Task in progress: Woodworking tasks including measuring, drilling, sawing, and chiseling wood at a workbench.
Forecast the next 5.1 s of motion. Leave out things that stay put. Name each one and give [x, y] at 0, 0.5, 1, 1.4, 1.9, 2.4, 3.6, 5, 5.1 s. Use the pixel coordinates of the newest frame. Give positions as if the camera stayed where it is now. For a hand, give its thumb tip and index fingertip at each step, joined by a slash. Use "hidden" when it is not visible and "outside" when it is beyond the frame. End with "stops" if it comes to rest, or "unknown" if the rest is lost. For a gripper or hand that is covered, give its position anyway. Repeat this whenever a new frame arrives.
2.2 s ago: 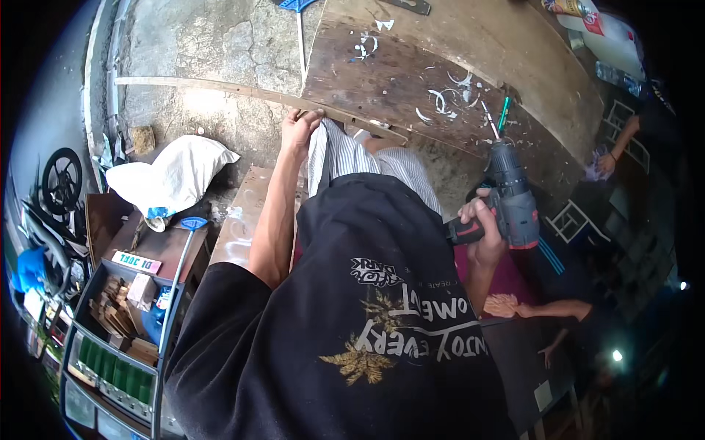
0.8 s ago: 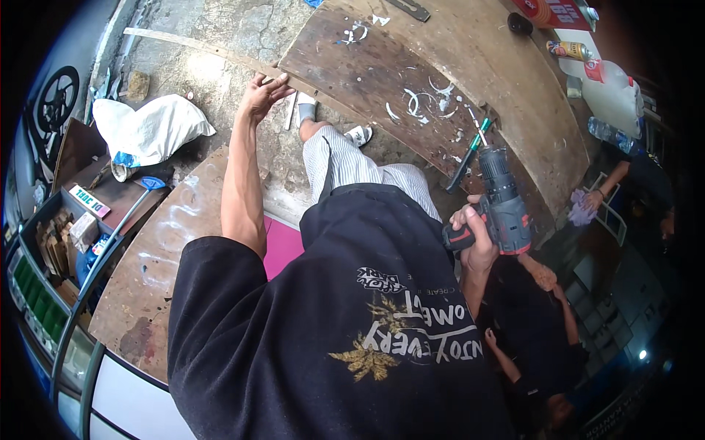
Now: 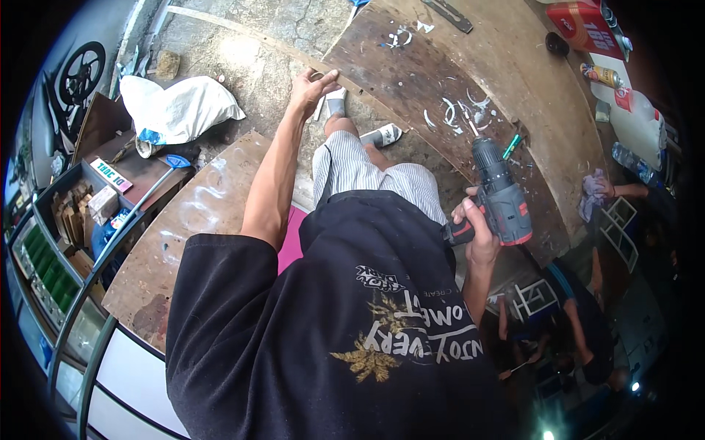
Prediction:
grey and red cordless drill: [501, 200] [426, 154] [405, 131] [387, 125] [383, 116] [379, 114] [360, 96] stops
left hand: [335, 72]/[329, 73] [348, 78]/[344, 70] [349, 86]/[342, 81] [348, 87]/[342, 81] [349, 84]/[346, 81] [351, 84]/[347, 79] [351, 93]/[349, 77] [353, 92]/[349, 81] [354, 95]/[351, 85]
right hand: [467, 201]/[472, 188] [398, 170]/[408, 165] [393, 149]/[413, 148] [389, 139]/[399, 125] [382, 133]/[395, 121] [380, 129]/[392, 117] [360, 114]/[373, 102] [354, 114]/[370, 96] [354, 115]/[370, 98]

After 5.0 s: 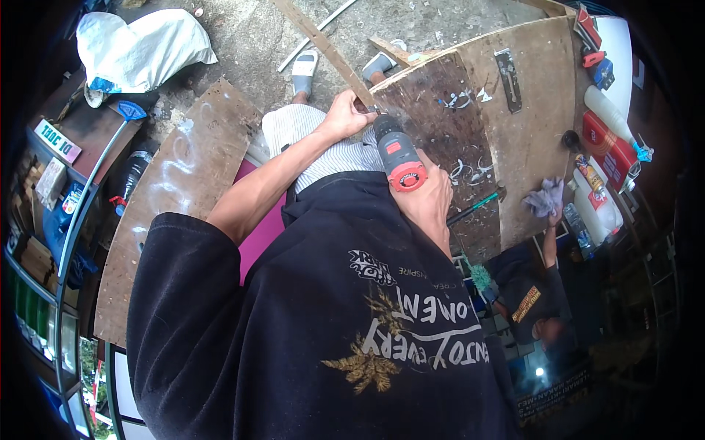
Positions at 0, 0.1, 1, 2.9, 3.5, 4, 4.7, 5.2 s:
grey and red cordless drill: [399, 156] [397, 157] [390, 156] [400, 147] [411, 230] [402, 236] [409, 234] [405, 242]
left hand: [380, 115]/[378, 97] [379, 116]/[378, 100] [382, 119]/[374, 103] [375, 110]/[379, 95] [380, 94]/[377, 87] [398, 130]/[391, 126] [476, 163]/[474, 152] [469, 202]/[470, 176]
right hand: [393, 177]/[411, 159] [392, 178]/[411, 161] [381, 175]/[412, 163] [403, 167]/[414, 153] [395, 237]/[405, 236] [391, 239]/[399, 241] [398, 244]/[409, 244] [395, 248]/[396, 248]

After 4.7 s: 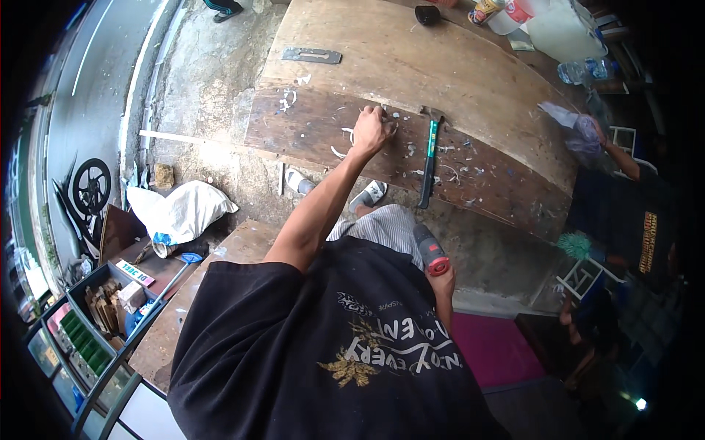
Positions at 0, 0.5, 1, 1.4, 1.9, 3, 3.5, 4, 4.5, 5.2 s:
grey and red cordless drill: [431, 251] [428, 261] [387, 293] [413, 297] [402, 241] [308, 179] [297, 176] [300, 176] stops
green and black claw hammer: [431, 154] [433, 150] [431, 129] stops
left hand: [392, 123]/[382, 118] [440, 163]/[417, 141] [465, 150]/[465, 143] [469, 150]/[465, 141] [359, 179]/[358, 173] [292, 163]/[298, 162] [298, 165]/[306, 162] [299, 164]/[308, 163] [293, 163]/[298, 159] [301, 164]/[305, 166]
right hand: [423, 268]/[441, 263] [417, 272]/[424, 274] [383, 305]/[391, 309] [400, 304]/[409, 305] [388, 255]/[402, 257] [312, 195]/[315, 179] [298, 187]/[313, 176] [304, 187]/[313, 173] stops

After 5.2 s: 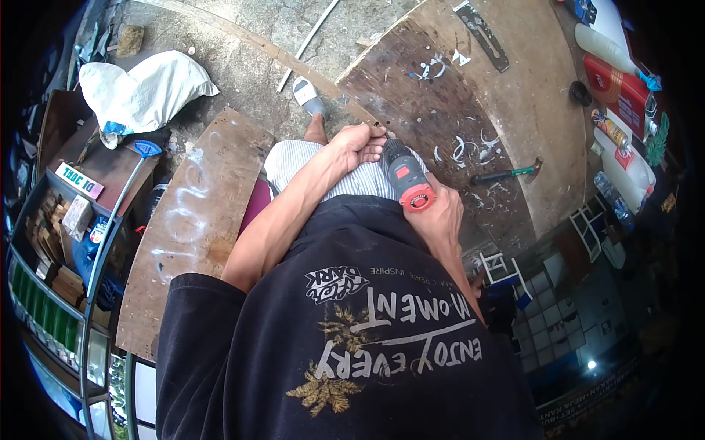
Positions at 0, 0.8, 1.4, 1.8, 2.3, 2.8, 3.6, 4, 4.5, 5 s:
grey and red cordless drill: [407, 176] [405, 177] [404, 175] [403, 174] [406, 174] [405, 175] [400, 169] [415, 157] [475, 188] [428, 177]
left hand: [380, 128]/[385, 134] [380, 131]/[387, 134] [372, 128]/[375, 134] [372, 121]/[369, 114] [375, 121]/[369, 115] [380, 121]/[371, 118] [374, 121]/[368, 116] [379, 116]/[377, 113] [388, 111]/[380, 96] [372, 93]/[380, 100]
right hand: [412, 198]/[422, 182] [400, 196]/[422, 190] [402, 200]/[420, 177] [404, 200]/[419, 178] [408, 200]/[420, 177] [406, 201]/[421, 179] [402, 193]/[419, 169] [419, 176]/[430, 155] [455, 202]/[469, 202] [408, 193]/[416, 186]

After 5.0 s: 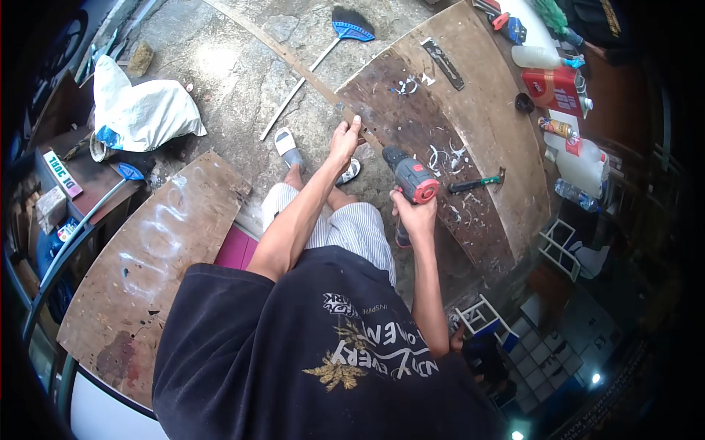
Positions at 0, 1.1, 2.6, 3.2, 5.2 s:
grey and red cordless drill: [412, 177] [394, 155] [449, 156] [477, 153] [477, 153]
left hand: [358, 115]/[363, 124] [371, 130]/[355, 134] [367, 140]/[354, 123] [366, 184]/[385, 151] [545, 271]/[546, 268]
right hand: [396, 194]/[402, 187] [393, 178]/[407, 172] [442, 173]/[461, 160] [402, 281]/[405, 280] [532, 278]/[530, 278]

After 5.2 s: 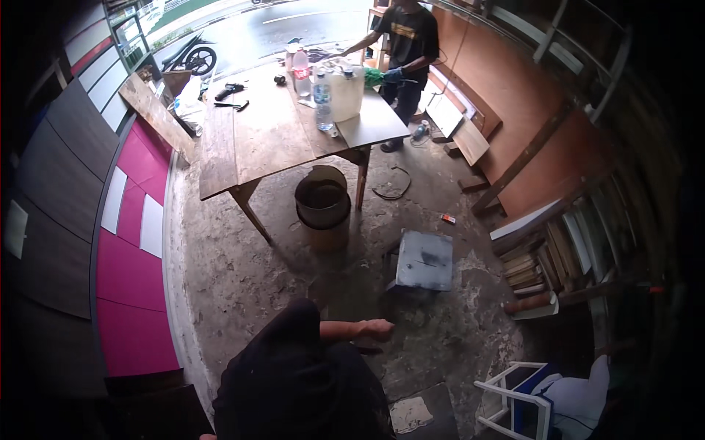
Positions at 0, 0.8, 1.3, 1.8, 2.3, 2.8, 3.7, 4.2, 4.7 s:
left hand: [377, 341]/[383, 340] [431, 353]/[429, 351] [486, 325]/[484, 325] [601, 278]/[599, 276] unknown

